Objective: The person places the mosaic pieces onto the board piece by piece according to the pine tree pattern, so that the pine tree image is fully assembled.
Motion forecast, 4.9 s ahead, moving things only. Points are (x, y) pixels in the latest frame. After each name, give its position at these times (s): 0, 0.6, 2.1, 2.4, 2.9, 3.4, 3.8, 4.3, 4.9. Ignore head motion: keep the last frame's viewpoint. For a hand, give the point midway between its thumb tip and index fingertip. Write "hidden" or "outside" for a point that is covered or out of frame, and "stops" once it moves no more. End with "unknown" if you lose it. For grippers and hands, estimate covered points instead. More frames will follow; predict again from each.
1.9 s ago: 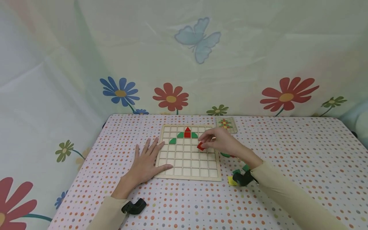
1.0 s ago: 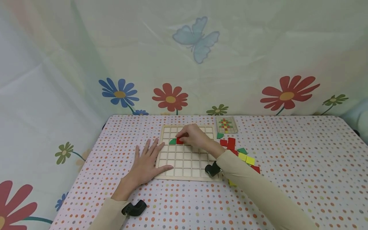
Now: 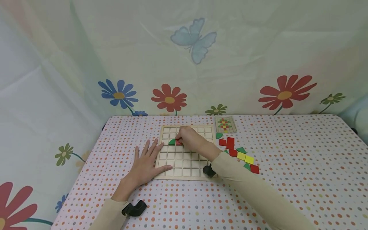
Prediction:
yellow square tile: (231, 182) (231, 182) (231, 180) (231, 180) (231, 179) (195, 149) (187, 140) stops
right hand: (185, 140) (188, 143) (238, 184) (237, 183) (235, 182) (202, 150) (194, 139) stops

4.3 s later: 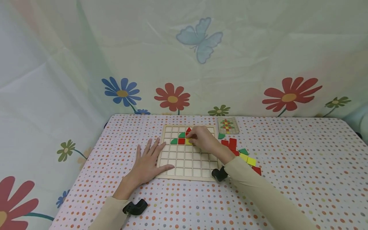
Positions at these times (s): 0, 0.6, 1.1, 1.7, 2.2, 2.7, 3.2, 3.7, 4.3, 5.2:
red square tile: (257, 171) (257, 171) (257, 171) (257, 171) (257, 171) (256, 171) (255, 170) (256, 170) (235, 156) (196, 141)
right hand: (195, 141) (195, 140) (195, 141) (217, 152) (257, 167) (262, 172) (262, 171) (262, 172) (242, 158) (203, 139)

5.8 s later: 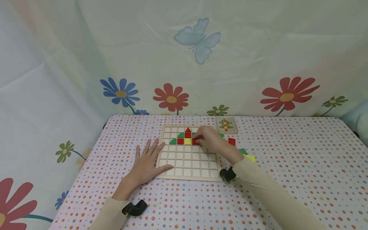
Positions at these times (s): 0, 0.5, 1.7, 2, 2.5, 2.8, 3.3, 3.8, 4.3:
green quarter-circle tile: hidden hidden (242, 176) (241, 175) (240, 175) (242, 175) (236, 171) (225, 159) (224, 154)
right hand: (202, 140) (203, 141) (247, 180) (246, 179) (247, 179) (248, 178) (240, 174) (232, 162) (229, 158)

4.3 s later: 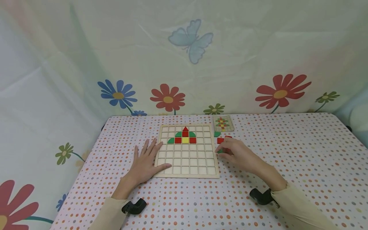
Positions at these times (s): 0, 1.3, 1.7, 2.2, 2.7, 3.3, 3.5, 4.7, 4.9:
green quarter-circle tile: (220, 151) (200, 139) stops
right hand: (226, 155) (206, 139) (205, 139) (206, 139) (210, 140) (241, 163) (246, 169) (244, 169) (237, 166)

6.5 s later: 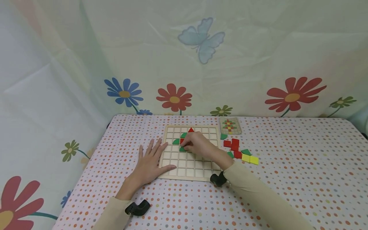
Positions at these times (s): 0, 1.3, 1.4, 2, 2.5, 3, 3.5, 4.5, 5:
red square tile: (237, 155) hidden hidden (237, 155) (237, 153) (236, 154) (238, 154) (191, 148) (190, 149)
right hand: (190, 148) (211, 156) (222, 157) (244, 158) (242, 157) (243, 157) (243, 158) (197, 146) (197, 147)

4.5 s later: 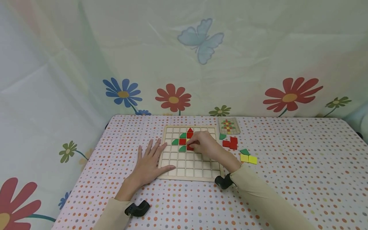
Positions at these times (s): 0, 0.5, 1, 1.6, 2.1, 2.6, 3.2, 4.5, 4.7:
green quarter-circle tile: (245, 152) (245, 152) (245, 152) (245, 152) (245, 152) (244, 150) (245, 150) (217, 148) (212, 149)
right hand: (196, 146) (196, 147) (196, 147) (208, 152) (250, 156) (250, 152) (252, 153) (223, 151) (217, 151)

